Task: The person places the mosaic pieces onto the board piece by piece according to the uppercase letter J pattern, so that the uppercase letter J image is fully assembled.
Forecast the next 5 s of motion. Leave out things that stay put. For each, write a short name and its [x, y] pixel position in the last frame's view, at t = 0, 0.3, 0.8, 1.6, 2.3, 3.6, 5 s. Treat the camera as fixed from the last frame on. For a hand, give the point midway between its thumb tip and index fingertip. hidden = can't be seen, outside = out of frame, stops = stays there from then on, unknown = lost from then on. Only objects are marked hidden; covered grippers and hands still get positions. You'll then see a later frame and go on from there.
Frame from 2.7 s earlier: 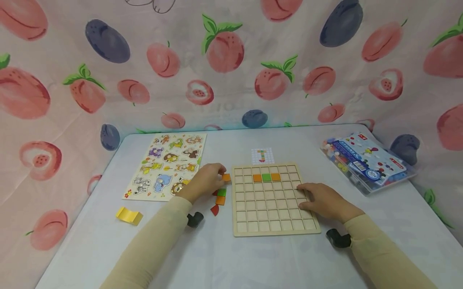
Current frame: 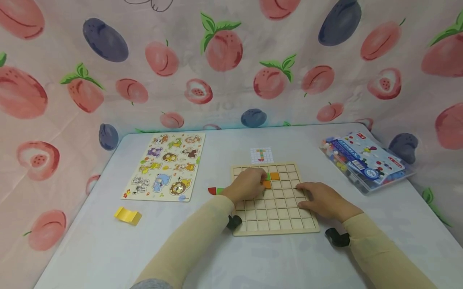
left hand: [267, 182] [267, 181] [268, 181] [267, 182] [265, 181] [229, 183] [224, 186]

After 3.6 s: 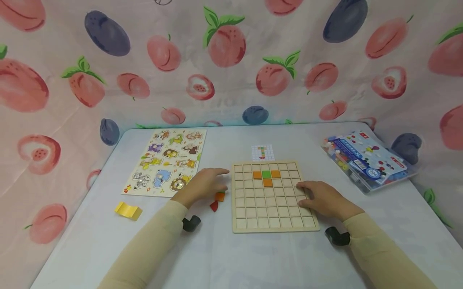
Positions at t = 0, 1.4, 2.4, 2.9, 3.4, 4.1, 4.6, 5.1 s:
green square tile: hidden [223, 184] [229, 180] [237, 182] [250, 186] [264, 190] [269, 191] [269, 191]
left hand: [230, 180] [225, 184] [227, 179] [237, 181] [250, 186] [263, 188] [267, 188] [269, 189]

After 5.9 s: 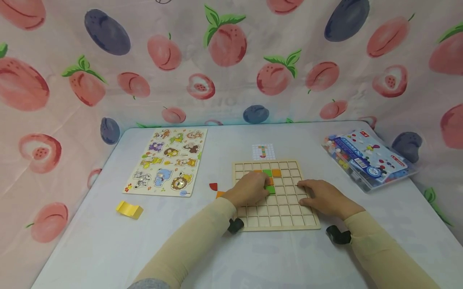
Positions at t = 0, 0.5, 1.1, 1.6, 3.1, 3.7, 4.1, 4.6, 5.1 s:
left hand: [269, 188] [270, 188] [272, 187] [270, 183] [237, 181] [225, 187] [222, 191] stops

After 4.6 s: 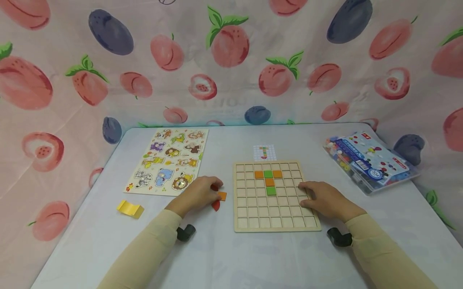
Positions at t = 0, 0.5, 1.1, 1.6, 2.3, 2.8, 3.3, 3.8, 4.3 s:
orange square tile: [222, 196] [223, 195] [223, 193] [224, 193] [232, 191] [243, 193] [254, 198] [263, 199] [268, 201]
left hand: [223, 192] [223, 192] [222, 192] [223, 192] [231, 189] [242, 192] [255, 196] [265, 198] [269, 197]

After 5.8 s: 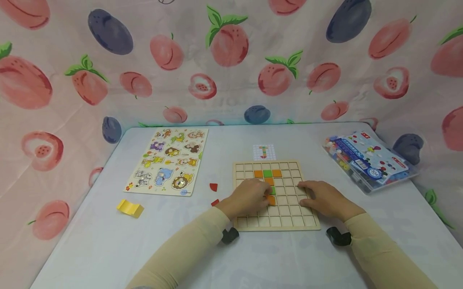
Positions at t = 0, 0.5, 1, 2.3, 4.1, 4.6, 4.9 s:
left hand: [270, 198] [270, 199] [271, 199] [266, 196] [223, 197] [218, 204] [217, 203]

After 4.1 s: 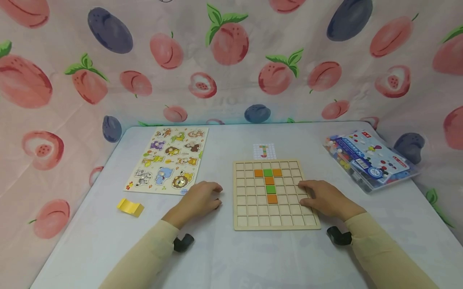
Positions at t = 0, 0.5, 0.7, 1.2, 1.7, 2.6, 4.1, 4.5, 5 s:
red quarter-circle tile: hidden [215, 202] [216, 202] [217, 200] [221, 198] [245, 201] [272, 209] stops
left hand: [223, 196] [219, 203] [217, 202] [217, 201] [222, 199] [246, 201] [273, 210] stops

